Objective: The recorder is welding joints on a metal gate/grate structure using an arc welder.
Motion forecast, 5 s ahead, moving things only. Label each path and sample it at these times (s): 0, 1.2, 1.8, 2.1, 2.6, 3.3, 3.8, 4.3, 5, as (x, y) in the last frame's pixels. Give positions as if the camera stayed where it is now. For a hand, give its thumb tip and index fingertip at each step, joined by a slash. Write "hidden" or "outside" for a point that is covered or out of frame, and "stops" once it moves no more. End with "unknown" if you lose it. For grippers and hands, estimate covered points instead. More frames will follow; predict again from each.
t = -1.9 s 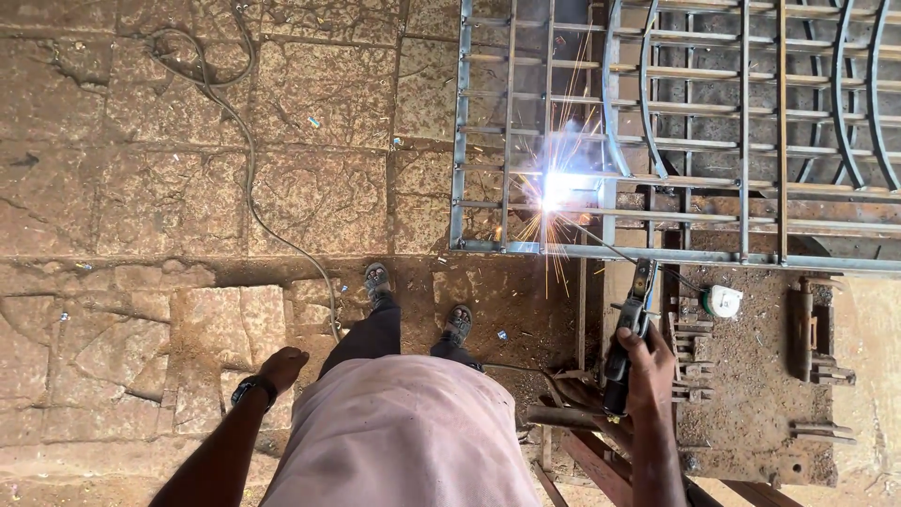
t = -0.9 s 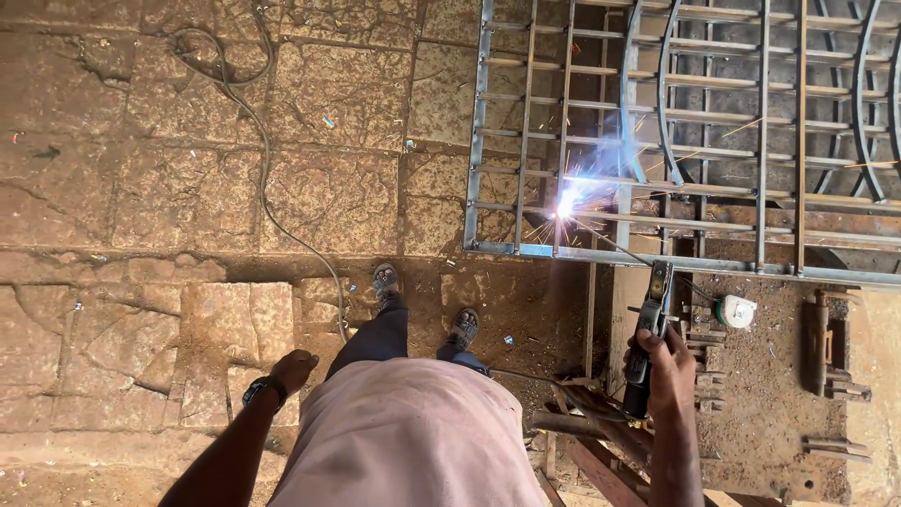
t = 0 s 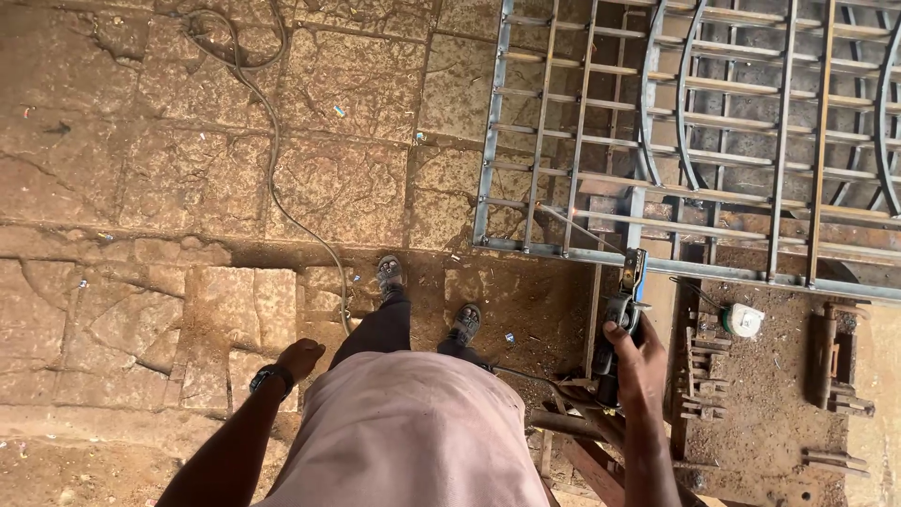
black welding electrode holder with rod: (619, 327) (634, 330) (649, 382) (647, 394) (663, 337) (646, 336) (661, 343) (650, 342) (651, 329)
left hand: (326, 345)/(319, 354) (314, 354)/(309, 365) (286, 321)/(281, 326) (287, 308)/(283, 312) (287, 314)/(285, 314) (292, 308)/(290, 308) (287, 310)/(285, 310) (287, 316)/(286, 317) (300, 319)/(298, 321)
right hand: (612, 327)/(647, 318) (635, 327)/(628, 324) (660, 374)/(641, 369) (663, 381)/(656, 373) (675, 329)/(662, 331) (655, 327)/(644, 329) (668, 332)/(654, 332) (662, 333)/(646, 335) (659, 321)/(650, 320)

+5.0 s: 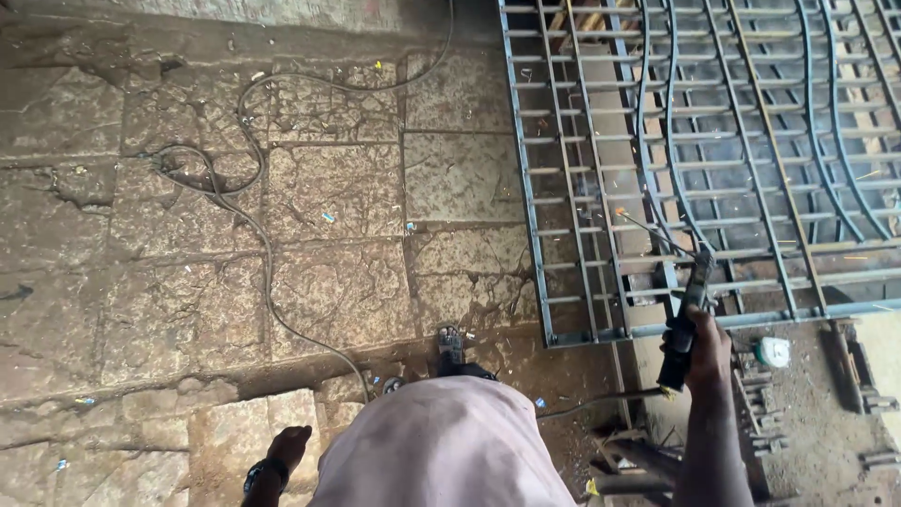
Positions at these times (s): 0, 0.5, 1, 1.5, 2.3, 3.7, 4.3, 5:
black welding electrode holder with rod: (687, 320) (663, 317) (656, 318) (656, 318) (657, 315) (636, 317) (641, 312) (651, 312)
right hand: (693, 309)/(681, 314) (667, 307)/(656, 316) (660, 307)/(650, 316) (656, 310)/(650, 304) (657, 308)/(654, 311) (629, 311)/(631, 307) (635, 308)/(660, 307) (653, 305)/(643, 312)

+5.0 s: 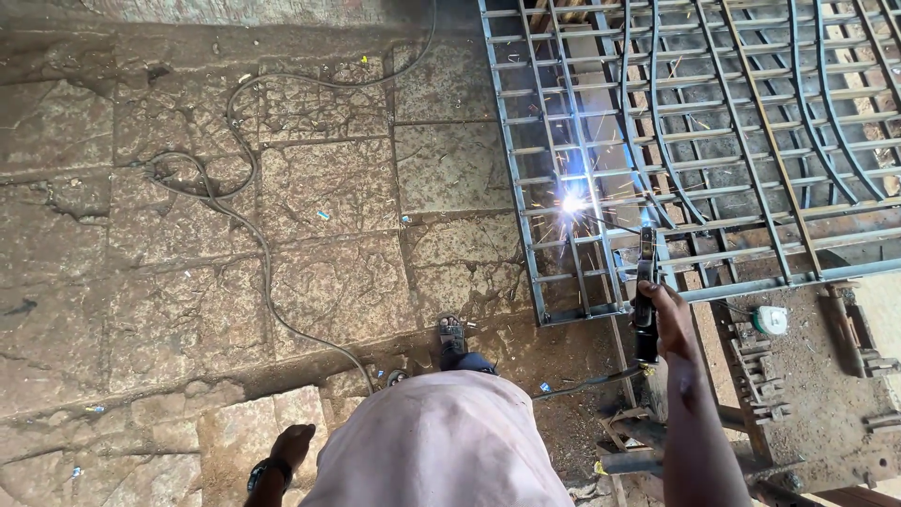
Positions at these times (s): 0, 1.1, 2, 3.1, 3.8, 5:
black welding electrode holder with rod: (646, 293) (672, 222) (647, 221) (650, 219) (625, 217) (618, 219)
left hand: (315, 422)/(311, 425) (311, 425)/(305, 429) (311, 393)/(307, 396) (314, 404)/(308, 409) (311, 406)/(303, 410) (317, 404)/(311, 409)
right hand: (647, 286)/(638, 294) (682, 194)/(666, 206) (655, 201)/(641, 213) (650, 202)/(643, 218) (623, 207)/(623, 214) (616, 205)/(612, 221)

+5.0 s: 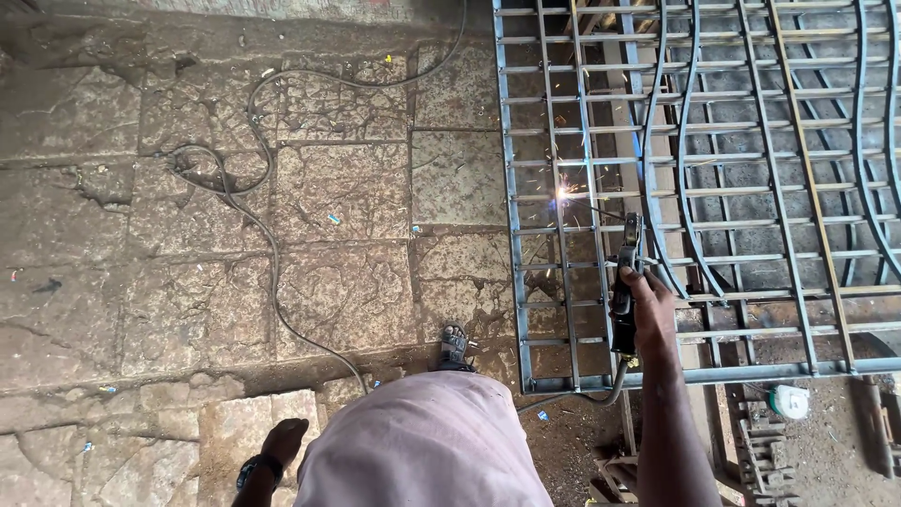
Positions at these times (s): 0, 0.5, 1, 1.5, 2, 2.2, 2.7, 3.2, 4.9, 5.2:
black welding electrode holder with rod: (628, 283) (626, 291) (632, 296) (659, 441) (689, 281) (708, 213) (655, 221) (646, 231) stops
left hand: (309, 419)/(305, 420) (308, 427)/(308, 439) (303, 434)/(296, 433) (304, 358)/(300, 361) (303, 312)/(301, 313) (308, 333)/(304, 341) (323, 323)/(321, 322) (306, 329)/(303, 329) unknown
right hand: (626, 271)/(622, 282) (629, 279)/(619, 288) (633, 287)/(623, 292) (661, 430)/(657, 427) (758, 287)/(710, 248) (784, 194)/(714, 179) (660, 199)/(652, 214) (645, 208)/(642, 228) stops

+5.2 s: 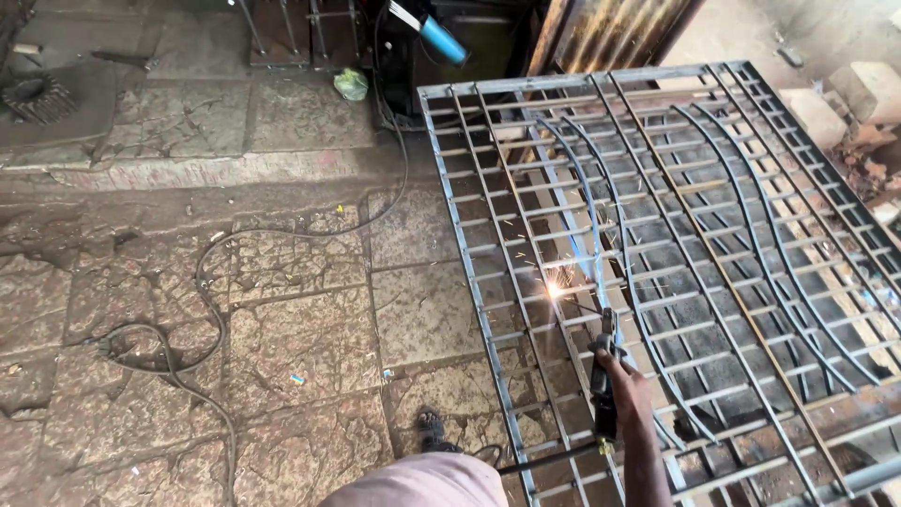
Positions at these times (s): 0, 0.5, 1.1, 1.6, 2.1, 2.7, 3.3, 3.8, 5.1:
black welding electrode holder with rod: (605, 373) (602, 373) (581, 382) (575, 379) (577, 382) (576, 382) (573, 390) (557, 418) (588, 258)
right hand: (602, 354)/(598, 367) (598, 356)/(593, 369) (575, 370)/(576, 379) (570, 367)/(581, 372) (570, 371)/(575, 372) (571, 370)/(572, 381) (564, 379)/(562, 386) (549, 400)/(550, 403) (596, 233)/(586, 242)

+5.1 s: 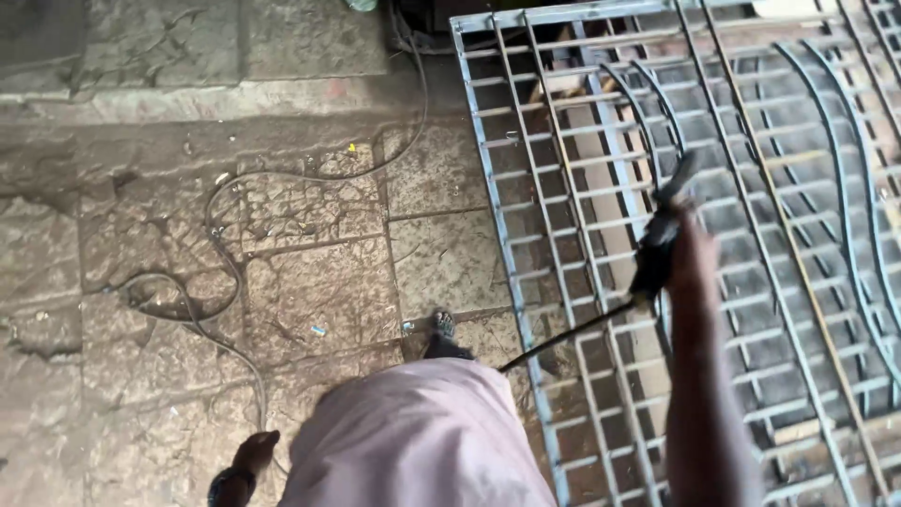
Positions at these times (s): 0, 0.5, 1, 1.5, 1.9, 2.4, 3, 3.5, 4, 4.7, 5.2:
black welding electrode holder with rod: (662, 232) (608, 258) (603, 262) (601, 263) (601, 263) (599, 258) (573, 262) (568, 263) (568, 264) (567, 263) (620, 196)
left hand: (283, 427)/(276, 430) (267, 424)/(259, 427) (266, 401)/(256, 403) (268, 409)/(260, 413) (272, 407)/(266, 411) (273, 402)/(265, 407) (270, 397)/(261, 402) (272, 405)/(266, 417) (276, 399)/(269, 404) (281, 400)/(274, 404) (286, 396)/(280, 407)
right hand: (679, 205)/(660, 210) (610, 239)/(603, 254) (603, 246)/(597, 262) (604, 248)/(597, 262) (604, 247)/(595, 261) (592, 246)/(595, 255) (567, 255)/(590, 256) (561, 253)/(571, 255) (559, 258)/(575, 255) (560, 255)/(571, 258) (632, 175)/(612, 186)

